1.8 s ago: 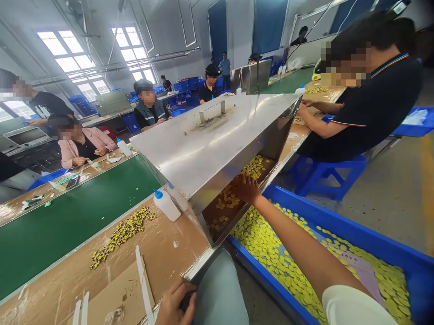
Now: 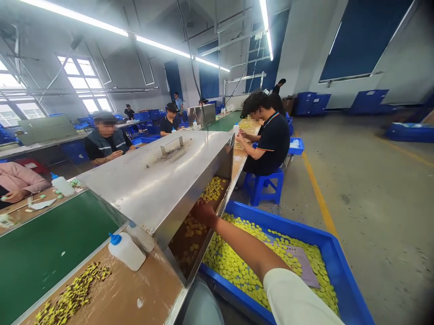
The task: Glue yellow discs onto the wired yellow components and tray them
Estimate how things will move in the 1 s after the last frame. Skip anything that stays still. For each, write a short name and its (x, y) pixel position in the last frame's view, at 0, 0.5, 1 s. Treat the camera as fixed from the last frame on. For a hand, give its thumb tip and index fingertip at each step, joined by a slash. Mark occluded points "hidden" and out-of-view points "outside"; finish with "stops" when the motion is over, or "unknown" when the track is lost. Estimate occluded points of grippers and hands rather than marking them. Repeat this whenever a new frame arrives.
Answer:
right hand: (193, 216)/(193, 209) (193, 216)/(194, 209) (202, 217)/(201, 225)

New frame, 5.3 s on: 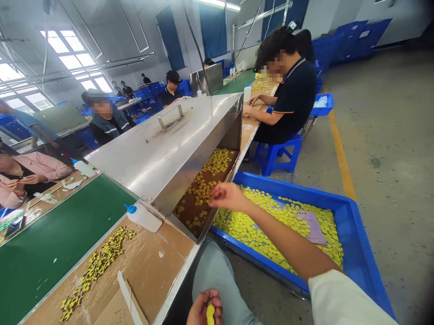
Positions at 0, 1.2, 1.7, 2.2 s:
right hand: (207, 206)/(208, 198) (214, 191)/(214, 186) (207, 185)/(207, 180) (204, 182)/(205, 178)

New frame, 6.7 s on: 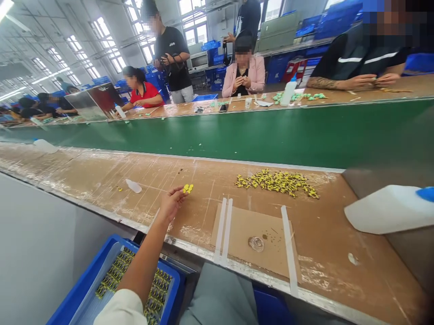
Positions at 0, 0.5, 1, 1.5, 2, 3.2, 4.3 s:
single yellow disc: hidden hidden hidden (218, 181) (220, 182) (227, 186) (230, 187)
left hand: (184, 190)/(184, 188) (222, 195)/(220, 193) (224, 179)/(225, 179) (219, 181)/(221, 178) (220, 183)/(223, 178) (226, 187)/(230, 183) (229, 189)/(231, 186)

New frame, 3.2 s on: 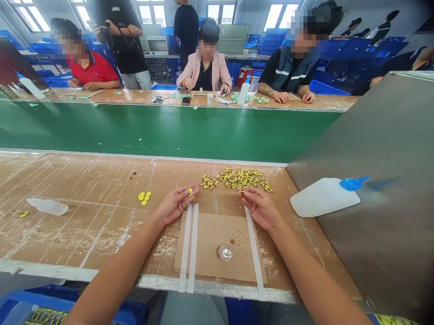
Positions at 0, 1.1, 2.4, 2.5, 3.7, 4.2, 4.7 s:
single yellow disc: (191, 190) (194, 191) (218, 216) (216, 214) (208, 204) (199, 201) (204, 238)
small yellow and black wired component: (241, 191) (242, 193) (222, 217) (225, 214) (257, 231) (258, 234) (256, 235)
left hand: (189, 192)/(194, 185) (193, 194)/(195, 190) (220, 221)/(221, 211) (217, 217)/(218, 209) (210, 206)/(211, 199) (202, 205)/(202, 197) (205, 241)/(203, 229)
right hand: (243, 193)/(243, 189) (240, 198)/(241, 192) (225, 215)/(226, 210) (229, 212)/(230, 207) (261, 233)/(259, 232) (262, 237)/(261, 235) (261, 238)/(260, 235)

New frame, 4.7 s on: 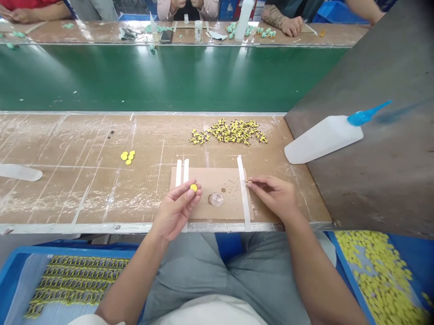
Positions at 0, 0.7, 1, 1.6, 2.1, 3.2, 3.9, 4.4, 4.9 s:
single yellow disc: (194, 188) (195, 192) (194, 192) (194, 192) (194, 192) (194, 192) (194, 194) (204, 196) (218, 206)
small yellow and black wired component: (247, 182) (222, 190) (221, 191) (220, 192) (219, 192) (220, 191) (224, 192) (233, 189) (233, 201)
left hand: (194, 190)/(193, 180) (196, 195)/(194, 186) (195, 196)/(194, 186) (194, 196)/(194, 186) (194, 196)/(194, 186) (194, 195)/(194, 186) (193, 197)/(193, 187) (202, 199)/(203, 190) (217, 205)/(220, 197)
right hand: (251, 185)/(250, 182) (227, 192)/(226, 186) (226, 195)/(224, 188) (224, 196)/(221, 193) (224, 198)/(221, 193) (226, 197)/(221, 190) (229, 193)/(228, 187) (237, 189)/(239, 181) (238, 202)/(239, 197)

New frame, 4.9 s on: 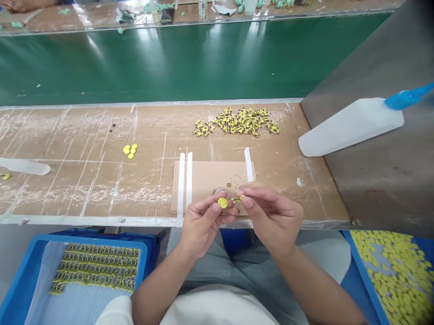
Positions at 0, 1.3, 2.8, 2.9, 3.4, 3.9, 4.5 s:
small yellow and black wired component: (238, 199) (230, 206) (227, 206) stops
right hand: (244, 200)/(246, 195) (236, 208)/(239, 203) (234, 208)/(236, 205) stops

